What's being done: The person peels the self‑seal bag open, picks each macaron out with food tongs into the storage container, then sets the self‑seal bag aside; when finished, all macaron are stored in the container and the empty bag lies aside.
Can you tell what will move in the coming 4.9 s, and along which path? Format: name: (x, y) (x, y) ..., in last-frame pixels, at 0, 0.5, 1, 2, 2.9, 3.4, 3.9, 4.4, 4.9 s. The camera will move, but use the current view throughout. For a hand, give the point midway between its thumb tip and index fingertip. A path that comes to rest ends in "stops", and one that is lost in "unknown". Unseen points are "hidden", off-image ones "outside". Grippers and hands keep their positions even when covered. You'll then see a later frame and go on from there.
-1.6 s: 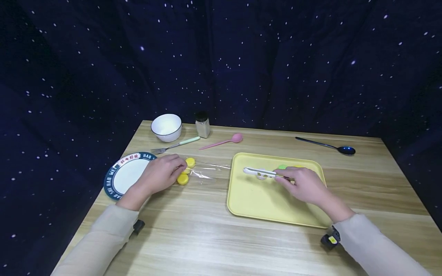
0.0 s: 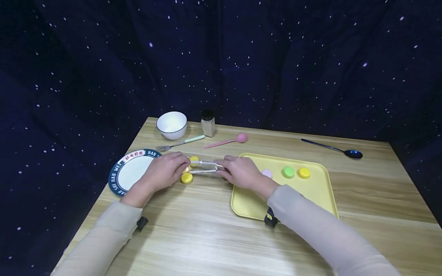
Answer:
white food tongs: (205, 167) (204, 166) (206, 165) (207, 164) (233, 169) (303, 177) (343, 197) (344, 194) (303, 180)
yellow macaron: (194, 160) (194, 160) (194, 160) (192, 160) (212, 168) (277, 169) (315, 187) (309, 186) (309, 186)
right hand: (212, 167) (209, 165) (211, 163) (212, 165) (236, 171) (305, 181) (343, 199) (343, 196) (303, 181)

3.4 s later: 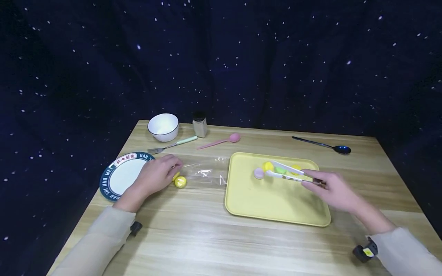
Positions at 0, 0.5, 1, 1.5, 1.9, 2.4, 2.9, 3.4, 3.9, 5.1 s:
white food tongs: (294, 174) (332, 192) (333, 189) (294, 176) (247, 166) (218, 167) (206, 167) (197, 167) (195, 168) (226, 171)
yellow macaron: (268, 166) (306, 183) (300, 183) stops
yellow macaron: (176, 176) (176, 176) (176, 176) (176, 176) (176, 176) (176, 176) (176, 176) (176, 176) (176, 176) (204, 175)
right hand: (295, 177) (333, 194) (333, 191) (294, 178) (247, 169) (221, 167) (210, 166) (202, 165) (199, 167) (234, 169)

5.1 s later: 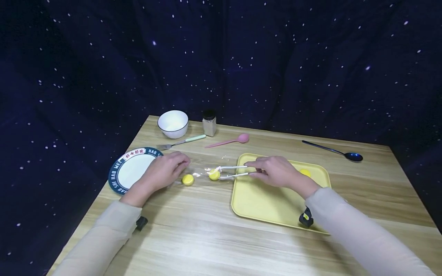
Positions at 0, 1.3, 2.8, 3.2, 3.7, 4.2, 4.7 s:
white food tongs: (235, 172) (273, 167) (321, 193) (327, 190) (287, 171) (245, 170) (231, 168)
yellow macaron: (214, 175) (250, 163) (296, 188) stops
right hand: (243, 170) (276, 169) (322, 195) (330, 191) (289, 173) (247, 170) (234, 168)

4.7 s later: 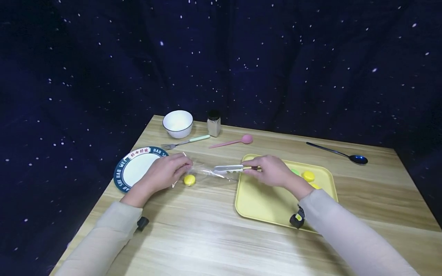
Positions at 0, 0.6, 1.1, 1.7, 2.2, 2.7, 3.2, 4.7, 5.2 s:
white food tongs: (235, 168) (256, 167) (236, 172) (216, 175) (208, 175) (208, 176) (221, 171) (299, 191) (322, 186)
yellow macaron: (189, 179) (189, 179) (189, 179) (189, 179) (189, 179) (188, 179) (203, 174) (273, 188) (273, 188)
right hand: (239, 168) (259, 167) (240, 171) (221, 171) (213, 172) (213, 172) (227, 169) (302, 192) (325, 188)

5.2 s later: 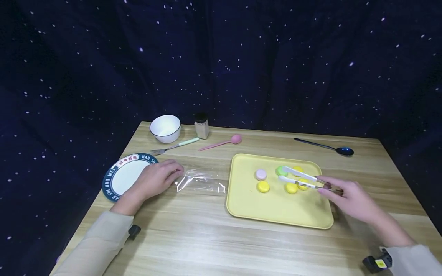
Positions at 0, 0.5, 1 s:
white food tongs: (308, 181) (347, 174) (347, 178)
right hand: (311, 183) (348, 179) (347, 185)

